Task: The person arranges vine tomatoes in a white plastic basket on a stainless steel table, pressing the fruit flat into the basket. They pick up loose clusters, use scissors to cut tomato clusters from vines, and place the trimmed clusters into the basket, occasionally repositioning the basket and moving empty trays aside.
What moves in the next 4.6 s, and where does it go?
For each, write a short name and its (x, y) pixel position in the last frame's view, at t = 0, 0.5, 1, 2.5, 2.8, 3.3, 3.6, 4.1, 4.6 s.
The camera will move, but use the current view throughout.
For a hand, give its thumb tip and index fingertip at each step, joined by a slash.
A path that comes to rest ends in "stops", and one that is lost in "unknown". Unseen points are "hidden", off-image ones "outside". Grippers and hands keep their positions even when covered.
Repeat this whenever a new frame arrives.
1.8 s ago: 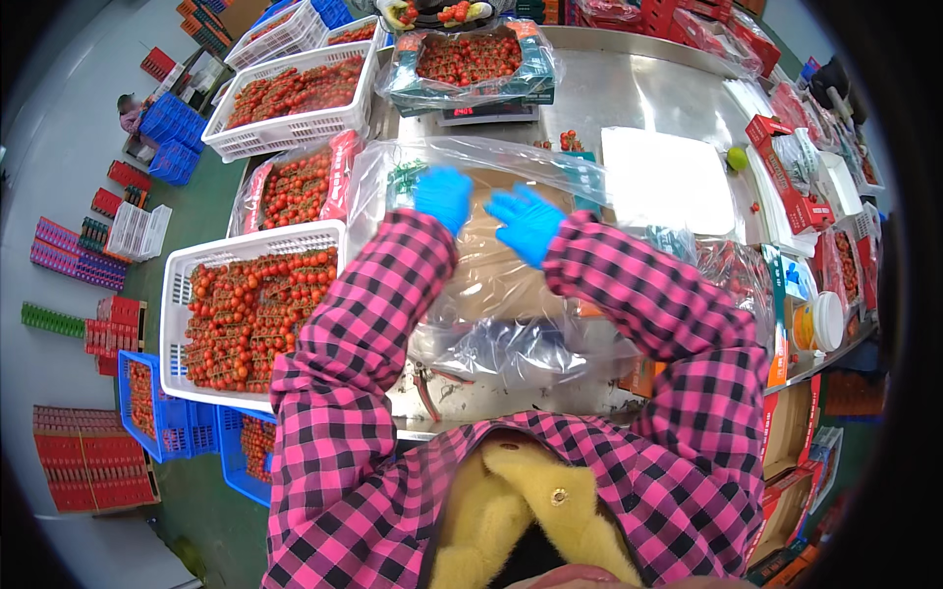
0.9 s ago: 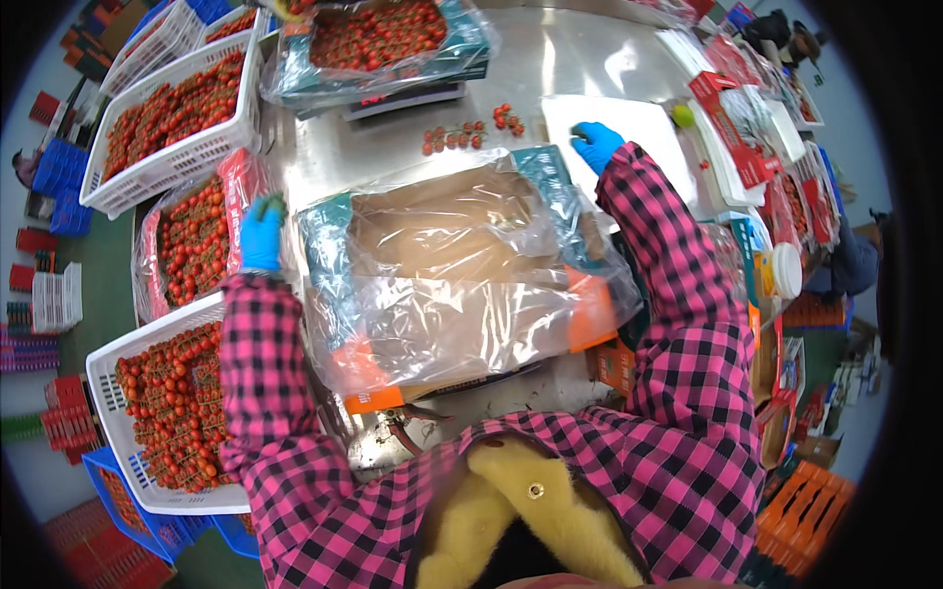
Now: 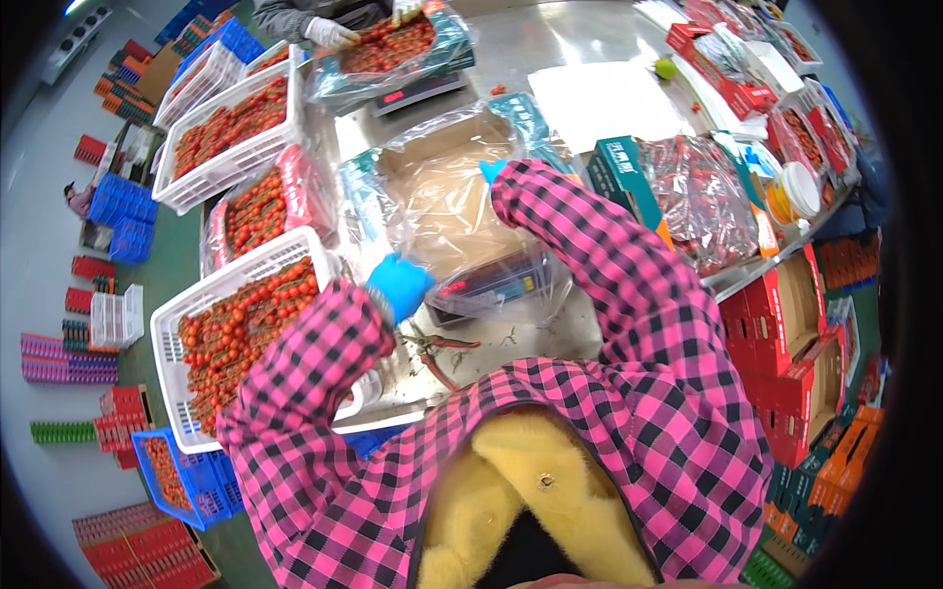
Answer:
clear plastic liner bag: (460, 214) (453, 212) (454, 213) (451, 195) stops
white paper sheet: hidden hidden hidden (662, 375) (602, 232) (477, 172) (465, 198) (451, 205) (459, 198)
left hand: (417, 296)/(422, 285) (424, 239)/(420, 231) (459, 275)/(448, 217) (661, 364)/(653, 361) (506, 216)/(508, 202) (468, 202)/(447, 169) (471, 221)/(452, 177) (449, 203)/(412, 173) (483, 207)/(454, 175)
right hand: (489, 191)/(493, 191) (480, 179)/(484, 177) (482, 177)/(486, 173) (668, 368)/(667, 367) (600, 267)/(603, 221) (457, 202)/(461, 175) (474, 173)/(480, 152) (455, 179)/(460, 165) (465, 205)/(466, 195)

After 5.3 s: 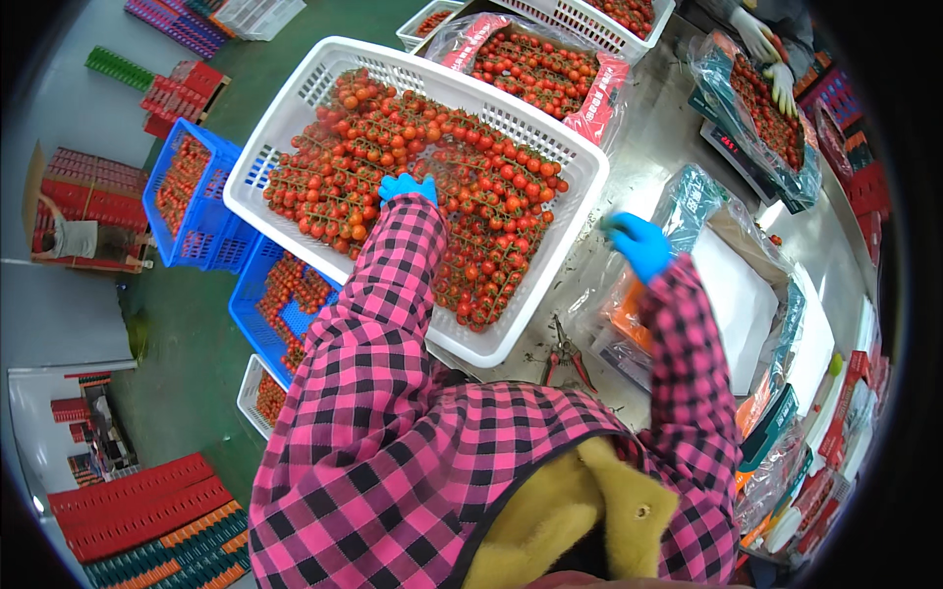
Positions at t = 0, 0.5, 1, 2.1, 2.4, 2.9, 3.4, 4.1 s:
teal and orange cardboard box: (719, 302) (719, 302) (719, 302) (727, 334) (717, 361) stops
cherry tomato cluster: hidden (416, 167) (409, 152) (720, 269) (711, 340) (677, 401) stops
cherry tomato cluster: hidden hidden hidden hidden hidden hidden (493, 258) (490, 304)
left hand: (430, 180)/(405, 183) (429, 175)/(418, 181) (385, 153)/(405, 138) (737, 268)/(738, 242) (704, 349)/(719, 319) (664, 415)/(659, 407) (422, 304)/(431, 297) (471, 275)/(510, 268)
right hand: (613, 231)/(604, 223) (468, 178)/(445, 159) (521, 66)/(521, 60) (786, 352)/(786, 332) (736, 312)/(742, 293) (724, 331)/(725, 320) (505, 267)/(505, 254) (582, 258)/(567, 254)

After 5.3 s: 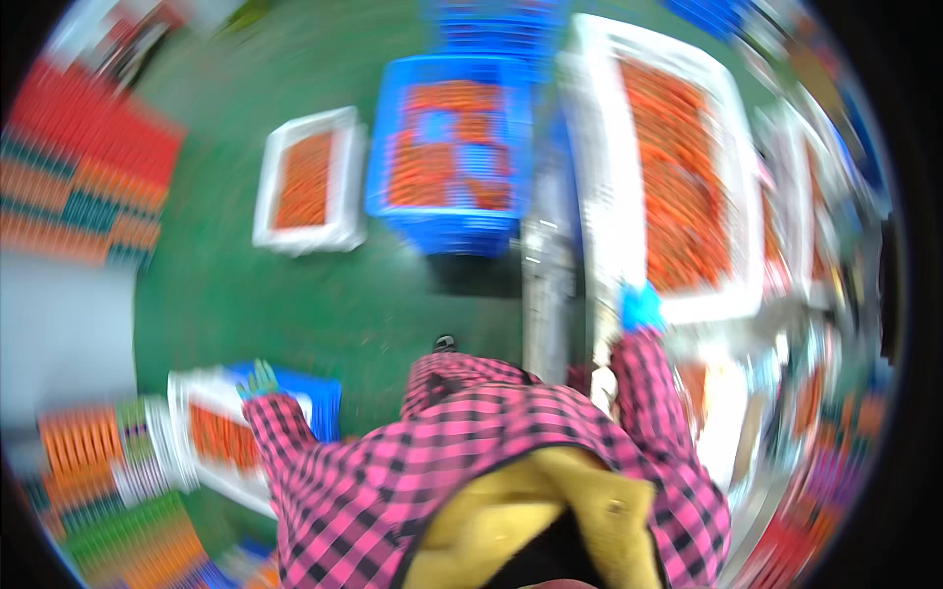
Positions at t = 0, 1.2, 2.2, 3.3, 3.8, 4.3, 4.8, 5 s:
red-handled scissors: (641, 381) (641, 381) (641, 381) (641, 381) (641, 381) (693, 384) (704, 297) (700, 292)
cherry tomato cluster: hidden (641, 206) (662, 215) (749, 422) stops
cherry tomato cluster: hidden hidden (684, 249) (737, 442) (705, 308) (698, 284) (703, 265) (704, 265)
left hand: (247, 352)/(242, 349) (618, 172)/(613, 180) (658, 179)/(670, 210) (730, 442)/(744, 426) (720, 283)/(719, 310) (697, 289)/(708, 265) (695, 274)/(708, 248) (693, 277)/(713, 252)
right hand: (623, 285)/(630, 284) (639, 214)/(651, 205) (689, 254)/(688, 248) (741, 466)/(749, 447) (615, 388)/(645, 379) (674, 392)/(686, 375) (688, 314)/(691, 304) (684, 308)/(689, 296)

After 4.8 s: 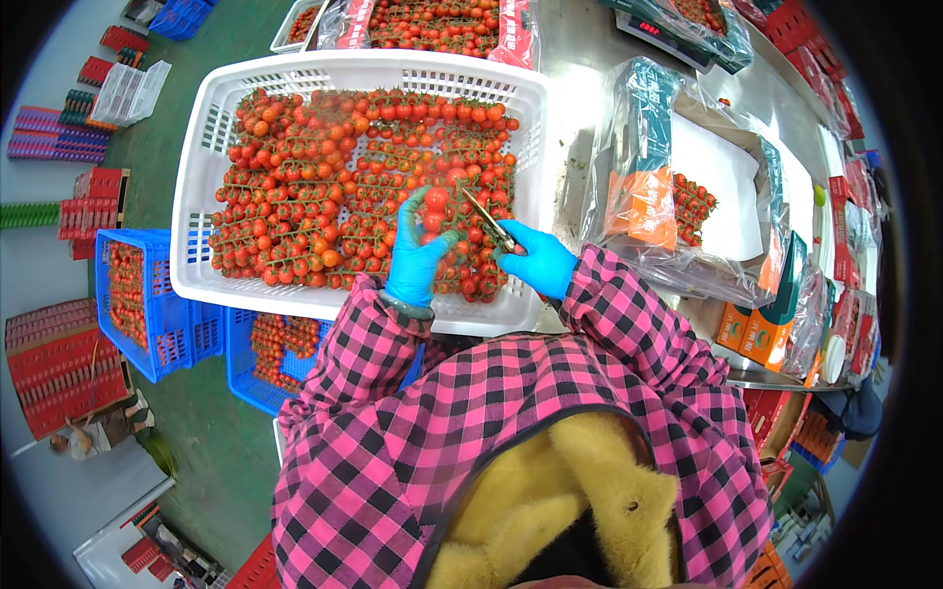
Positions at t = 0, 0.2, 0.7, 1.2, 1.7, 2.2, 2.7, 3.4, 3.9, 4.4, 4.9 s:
red-handled scissors: (491, 224) (482, 228) (582, 305) (606, 290) stops
cherry tomato cluster: (448, 214) (448, 216) (462, 244) (481, 80) (389, 32) hidden hidden hidden hidden hidden hidden
cherry tomato cluster: hidden hidden hidden hidden hidden (329, 98) (339, 91) (699, 192) (725, 227) stops
left hand: (454, 238)/(429, 191) (457, 242)/(433, 193) (410, 217)/(448, 198) (411, 174)/(400, 146) (336, 179)/(342, 173) (315, 176)/(319, 171) (314, 167)/(303, 169) (318, 198)/(319, 190) (244, 165)/(245, 157) (254, 166)/(266, 153) (211, 164)/(215, 155)
right hand: (502, 263)/(497, 231) (493, 263)/(486, 231) (580, 321)/(581, 289) (477, 102)/(478, 59) (381, 36)/(377, 25) (341, 97)/(338, 97) (359, 76)/(347, 85) (701, 195)/(693, 191) (298, 156)/(300, 110) (414, 8)/outside outside

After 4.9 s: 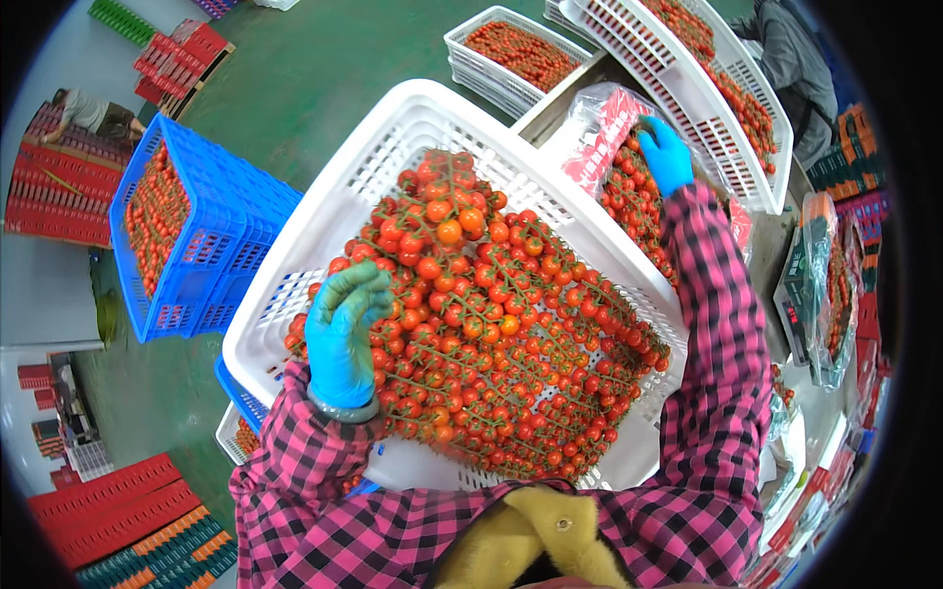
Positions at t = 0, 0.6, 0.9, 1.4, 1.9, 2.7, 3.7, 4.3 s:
cherry tomato cluster: (639, 140) (543, 284) (750, 546) (730, 512) (732, 523) (736, 545) hidden hidden
cherry tomato cluster: hidden hidden hidden hidden hidden (470, 249) (717, 508) (725, 509)
cherry tomato cluster: hidden hidden hidden hidden hidden (556, 292) (744, 510) (731, 518)
left hand: (360, 294)/(367, 270) (360, 246)/(368, 230) (553, 332)/(559, 296) (704, 487)/(724, 465) (647, 403)/(645, 382) (454, 247)/(460, 206) (724, 498)/(733, 486) (580, 291)/(540, 297)
right hand: (637, 137)/(640, 115) (567, 239)/(523, 206) (740, 473)/(729, 429) (718, 489)/(737, 462) (753, 452)/(752, 441) (573, 285)/(564, 281) (764, 491)/(773, 476) (625, 369)/(642, 342)

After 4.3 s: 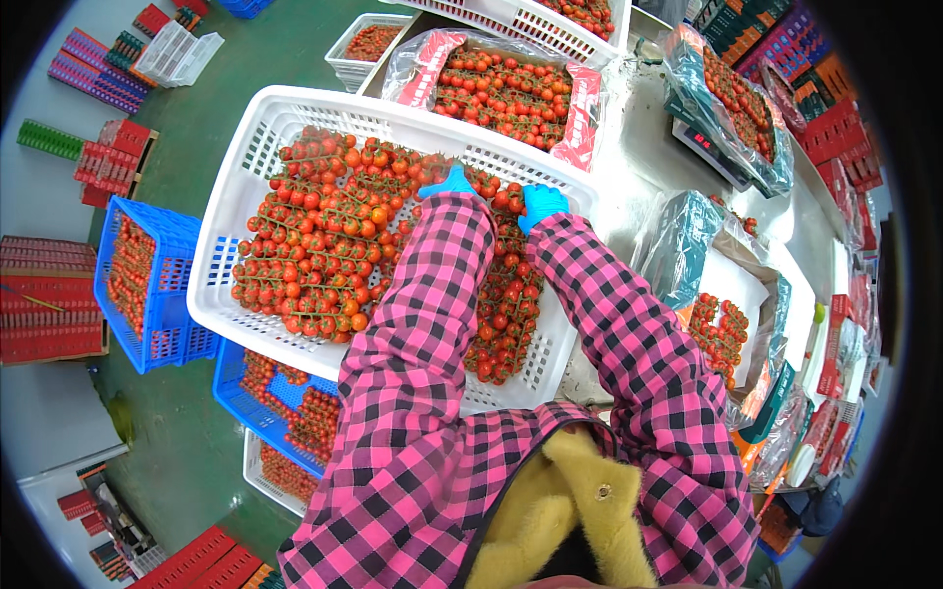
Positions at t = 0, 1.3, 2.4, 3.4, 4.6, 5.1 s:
cherry tomato cluster: (439, 174) (692, 252) (676, 267) stops
cherry tomato cluster: (513, 199) (707, 274) (708, 285) stops
cherry tomato cluster: hidden hidden (505, 217) (469, 80) hidden hidden
cherry tomato cluster: hidden hidden hidden hidden (548, 248) (507, 249)
left hand: (450, 170)/(431, 192) (669, 270)/(682, 254) (452, 232)/(465, 229) (446, 264)/(442, 256) (524, 219)/(552, 212) (488, 239)/(488, 220)
right hand: (523, 218)/(528, 193) (716, 281)/(722, 266) (529, 182)/(484, 186) (463, 72)/(462, 65) (566, 256)/(580, 227) (518, 263)/(528, 228)

